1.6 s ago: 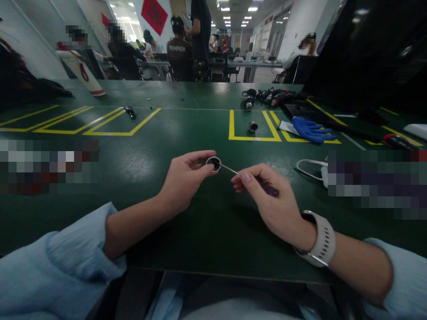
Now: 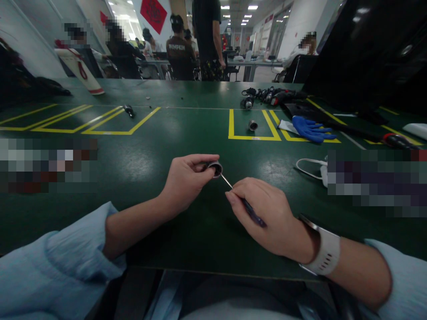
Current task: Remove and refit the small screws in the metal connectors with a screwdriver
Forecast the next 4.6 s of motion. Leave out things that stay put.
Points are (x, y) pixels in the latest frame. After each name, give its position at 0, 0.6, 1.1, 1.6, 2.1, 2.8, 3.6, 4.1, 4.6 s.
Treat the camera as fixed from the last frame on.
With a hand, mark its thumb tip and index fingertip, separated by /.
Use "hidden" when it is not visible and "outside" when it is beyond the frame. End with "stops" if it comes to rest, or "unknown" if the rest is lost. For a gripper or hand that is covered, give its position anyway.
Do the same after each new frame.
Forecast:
purple-handled screwdriver: (244, 202) (247, 203) (266, 215) (264, 219) (263, 219) (274, 205) (251, 190) (249, 174) (229, 161)
metal connector: (215, 170) (214, 169) (229, 127) (243, 127) stops
metal connector: (253, 126) (253, 126) (253, 126) (253, 126) (258, 123) (212, 123) (208, 160) (201, 154) (192, 154)
left hand: (222, 168)/(221, 157) (221, 167)/(221, 158) (235, 129)/(233, 117) (251, 119)/(246, 113) (259, 127)/(258, 122) (212, 125)/(215, 124) (211, 169)/(216, 156) (207, 162)/(208, 148) (194, 152)/(197, 146)
right hand: (230, 199)/(231, 209) (235, 200)/(236, 212) (246, 212)/(243, 221) (247, 215)/(241, 223) (246, 212)/(240, 220) (255, 202)/(251, 207) (233, 188)/(234, 191) (232, 176)/(230, 176) (215, 154)/(222, 167)

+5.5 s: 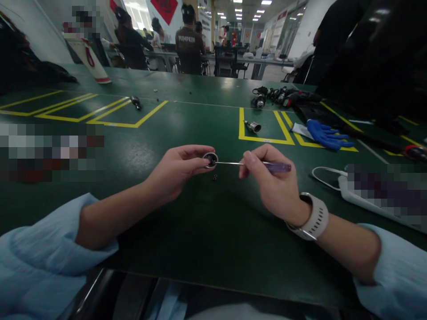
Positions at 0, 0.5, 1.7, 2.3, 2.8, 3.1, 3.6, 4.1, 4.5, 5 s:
purple-handled screwdriver: (260, 165) (243, 198) (238, 212) (239, 211) (238, 213) (237, 214) (236, 217) (252, 166) (248, 167) (243, 172)
metal connector: (209, 160) (211, 170) (211, 170) (212, 169) (211, 168) (212, 171) (212, 172) (202, 155) (204, 158) (207, 160)
left hand: (213, 163)/(216, 151) (217, 174)/(218, 159) (218, 173)/(220, 162) (216, 171)/(219, 158) (219, 171)/(218, 159) (220, 171)/(220, 160) (218, 170)/(220, 161) (208, 154)/(207, 146) (209, 157)/(209, 148) (211, 163)/(212, 151)
right hand: (245, 158)/(247, 168) (222, 192)/(229, 203) (218, 200)/(227, 213) (220, 201)/(228, 213) (218, 202)/(230, 217) (219, 203)/(230, 217) (218, 204)/(229, 217) (241, 157)/(246, 168) (234, 160)/(237, 171) (230, 162)/(238, 173)

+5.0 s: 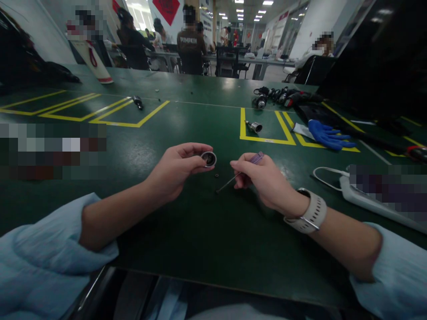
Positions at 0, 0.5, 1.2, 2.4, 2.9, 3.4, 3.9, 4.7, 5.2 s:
purple-handled screwdriver: (244, 171) (252, 170) (242, 189) (244, 164) (252, 161) (251, 173) (245, 184) (248, 186) (277, 190)
metal connector: (208, 159) (210, 160) (208, 163) (206, 158) (207, 158) (211, 162) (210, 165) (209, 166) (189, 136)
left hand: (212, 162)/(213, 150) (215, 164)/(216, 151) (216, 165)/(215, 154) (211, 161)/(211, 149) (212, 159)/(211, 150) (217, 164)/(216, 154) (214, 164)/(218, 156) (213, 164)/(219, 159) (194, 137)/(190, 127)
right hand: (231, 161)/(239, 172) (233, 166)/(236, 175) (220, 185)/(226, 191) (232, 156)/(236, 168) (243, 149)/(249, 162) (231, 168)/(234, 177) (225, 181)/(228, 187) (228, 183)/(230, 189) (259, 188)/(259, 194)

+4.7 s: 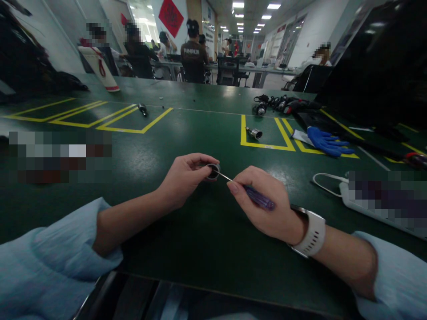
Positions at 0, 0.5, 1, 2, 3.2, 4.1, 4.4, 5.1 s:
purple-handled screwdriver: (250, 191) (278, 196) (302, 202) (302, 202) (301, 195) (262, 213) (242, 225) (250, 223)
metal connector: (255, 133) (255, 133) (257, 132) (259, 130) (249, 134) (213, 195) (212, 199) (213, 201)
metal connector: (212, 172) (193, 143) (264, 128) (265, 136) stops
left hand: (216, 170)/(221, 165) (197, 143)/(193, 134) (265, 134)/(268, 120) (261, 134)/(257, 118) (242, 142)/(247, 135) (224, 202)/(214, 199) (223, 203)/(216, 200) (226, 206)/(216, 202)
right hand: (230, 189)/(232, 195) (260, 194)/(260, 199) (285, 198)/(284, 207) (284, 196)/(283, 208) (283, 187)/(283, 199) (243, 208)/(239, 220) (229, 219)/(230, 232) (235, 217)/(238, 235)

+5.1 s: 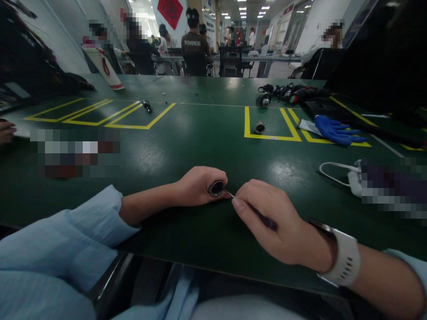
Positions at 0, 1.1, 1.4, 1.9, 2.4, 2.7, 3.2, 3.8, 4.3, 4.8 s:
purple-handled screwdriver: (252, 209) (256, 190) (256, 197) (251, 188) (256, 199) (250, 199) (254, 199) (291, 179) (314, 169) (309, 168)
metal connector: (216, 188) (212, 184) (213, 186) (211, 181) (212, 180) (208, 176) (211, 182) (237, 156) (286, 128) (287, 134)
left hand: (229, 195)/(220, 192) (229, 193)/(219, 188) (229, 195)/(219, 191) (229, 191)/(218, 186) (228, 184)/(217, 185) (226, 179)/(217, 182) (226, 184)/(216, 186) (249, 167)/(242, 158) (291, 137)/(291, 129) (292, 143)/(293, 134)
right hand: (237, 203)/(241, 220) (252, 181)/(245, 195) (243, 190)/(236, 204) (250, 176)/(244, 189) (244, 195)/(235, 203) (239, 202)/(233, 205) (242, 195)/(235, 204) (300, 170)/(293, 181) (326, 158)/(319, 169) (318, 157)/(310, 167)

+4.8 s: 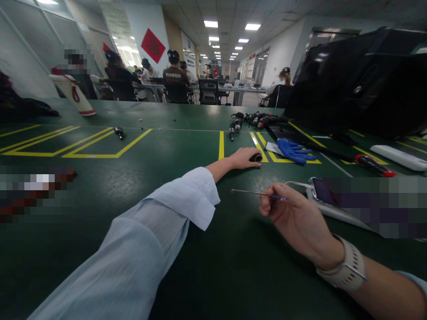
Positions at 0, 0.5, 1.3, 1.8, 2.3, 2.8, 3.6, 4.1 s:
purple-handled screwdriver: (268, 196) (289, 177) (295, 175) (302, 178) (298, 179) (298, 175) (287, 192) (288, 201)
metal connector: (256, 158) (248, 164) (248, 159) (252, 155) (247, 153) stops
metal connector: (232, 132) (232, 132) (232, 132) (232, 132) (232, 132) (229, 130) (217, 169) (219, 181)
left hand: (261, 166)/(261, 157) (254, 177)/(255, 164) (255, 171)/(257, 159) (254, 162)/(261, 155) (252, 148)/(250, 139) (237, 138)/(234, 134) (202, 176)/(208, 176) (205, 186)/(214, 167)
right hand: (274, 185)/(269, 194) (299, 167)/(294, 175) (306, 170)/(302, 177) (313, 169)/(307, 176) (306, 172)/(300, 180) (305, 168)/(300, 176) (283, 186)/(282, 201) (283, 196)/(282, 210)

